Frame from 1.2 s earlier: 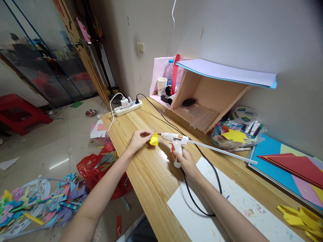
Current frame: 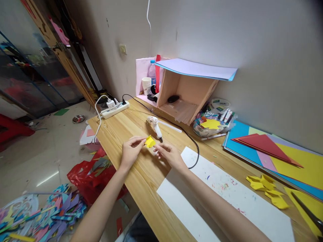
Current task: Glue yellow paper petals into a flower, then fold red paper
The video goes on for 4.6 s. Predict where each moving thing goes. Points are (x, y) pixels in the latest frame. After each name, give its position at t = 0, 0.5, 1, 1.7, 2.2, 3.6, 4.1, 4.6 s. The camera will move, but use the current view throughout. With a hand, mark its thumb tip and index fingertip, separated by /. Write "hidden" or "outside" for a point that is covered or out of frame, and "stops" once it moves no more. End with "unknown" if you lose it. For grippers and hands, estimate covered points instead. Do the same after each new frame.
white hot glue gun: (155, 126) (155, 126) (155, 126) (155, 126) (155, 126) (155, 126) (153, 124) (162, 135)
folded yellow paper petal: (150, 142) (152, 145) (151, 146) (155, 154) (154, 153) (155, 151) (141, 134) (138, 133)
left hand: (146, 141)/(147, 138) (148, 142)/(150, 143) (150, 144)/(146, 140) (155, 151)/(155, 149) (154, 150)/(154, 149) (154, 149)/(154, 146) (138, 133)/(139, 131) (137, 133)/(138, 132)
right hand: (157, 147)/(154, 149) (156, 148)/(156, 149) (158, 147)/(156, 147) (155, 154)/(156, 153) (156, 153)/(154, 154) (161, 144)/(159, 147) (151, 131)/(153, 128) (161, 143)/(158, 144)

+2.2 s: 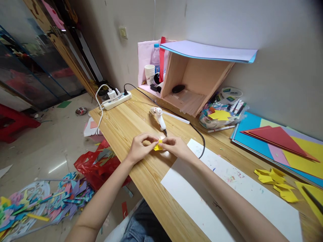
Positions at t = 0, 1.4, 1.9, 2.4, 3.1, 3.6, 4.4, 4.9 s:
white hot glue gun: (159, 116) (159, 116) (157, 115) (167, 126) (162, 131) stops
folded yellow paper petal: (158, 145) (158, 143) (144, 125) (141, 125) (143, 126) stops
left hand: (158, 142)/(158, 141) (157, 141)/(157, 138) (141, 124)/(142, 123) (139, 124)/(141, 124) (140, 126)/(143, 124) stops
right hand: (160, 145)/(158, 146) (165, 136)/(162, 139) (154, 123)/(157, 119) (165, 135)/(162, 136) (161, 140)/(158, 140) (161, 141)/(160, 142) (161, 139)/(164, 144) (161, 140)/(164, 144)

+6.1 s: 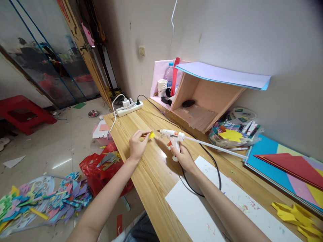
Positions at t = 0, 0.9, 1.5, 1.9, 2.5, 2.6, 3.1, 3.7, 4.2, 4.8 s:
white hot glue gun: (174, 138) (166, 126) stops
folded yellow paper petal: (152, 135) (156, 139) (161, 144) (161, 144) (159, 148) (159, 148) (159, 148) (160, 148) (160, 147) (230, 168)
left hand: (150, 135)/(150, 134) (154, 138)/(151, 132) (158, 143)/(156, 136) (159, 144)/(157, 137) (162, 150)/(161, 140) (162, 150)/(161, 141) (162, 151)/(162, 142) (162, 150)/(162, 141) (161, 149)/(160, 140) (230, 172)/(232, 169)
right hand: (172, 145)/(170, 146) (163, 147)/(161, 146) (163, 147)/(161, 148) (163, 147)/(162, 149) (162, 148)/(162, 149) (163, 148)/(162, 150) (163, 148)/(162, 149) (162, 149)/(162, 150) (178, 145)/(177, 146) (295, 194)/(283, 191)

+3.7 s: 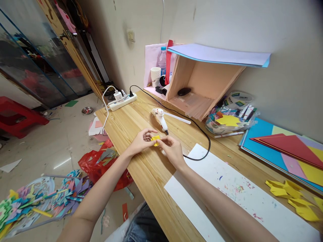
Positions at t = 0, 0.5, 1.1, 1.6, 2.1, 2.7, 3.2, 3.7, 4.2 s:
white hot glue gun: (160, 118) (160, 118) (160, 118) (160, 118) (160, 118) (160, 118) (165, 120) (171, 128) (170, 129)
folded yellow paper petal: (156, 140) (157, 139) (226, 153) (231, 151) (235, 149) stops
folded yellow paper petal: (277, 188) (277, 188) (277, 188) (277, 188) (278, 178) (163, 139) (148, 127) (149, 130) (150, 131)
left hand: (158, 142)/(158, 133) (157, 141)/(156, 132) (227, 157)/(228, 154) (273, 166)/(269, 158) (282, 176)/(274, 175) (163, 136)/(162, 135) (146, 125)/(144, 126) (148, 127)/(147, 127) (149, 128)/(148, 128)
right hand: (158, 141)/(158, 142) (174, 135)/(173, 136) (290, 172)/(277, 170) outside outside (194, 133)/(192, 131) (163, 127)/(163, 131) (169, 137)/(166, 139) (168, 138)/(169, 142)

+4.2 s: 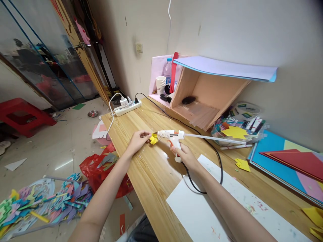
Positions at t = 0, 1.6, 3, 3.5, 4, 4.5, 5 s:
white hot glue gun: (174, 138) (176, 136) (172, 126) stops
folded yellow paper petal: (153, 138) (154, 138) (161, 142) (159, 144) (160, 146) (161, 151) (161, 151)
left hand: (153, 136)/(152, 136) (152, 135)/(151, 135) (158, 141)/(159, 140) (160, 143)/(157, 137) (160, 144)/(159, 145) (163, 149)/(161, 150) (162, 147)/(160, 148)
right hand: (172, 147)/(173, 151) (174, 145)/(172, 147) (165, 145)/(163, 149) (163, 148)/(162, 151) (164, 148)/(162, 152) (164, 148)/(163, 150) (162, 149)/(163, 149)

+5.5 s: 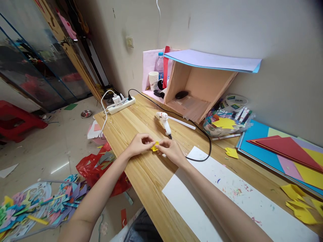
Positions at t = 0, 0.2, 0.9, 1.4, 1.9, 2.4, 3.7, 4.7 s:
folded yellow paper petal: (155, 147) (155, 146) (156, 148) (153, 142) (149, 135) stops
left hand: (157, 143)/(154, 144) (156, 143)/(154, 144) (157, 144)/(154, 145) (154, 139)/(151, 140) (148, 132)/(146, 134) stops
right hand: (156, 146)/(156, 148) (156, 146)/(154, 146) (155, 147)/(156, 149) (159, 141)/(157, 141) (158, 142)/(158, 143) (159, 141)/(158, 142) (159, 143)/(158, 143) (163, 138)/(159, 141)

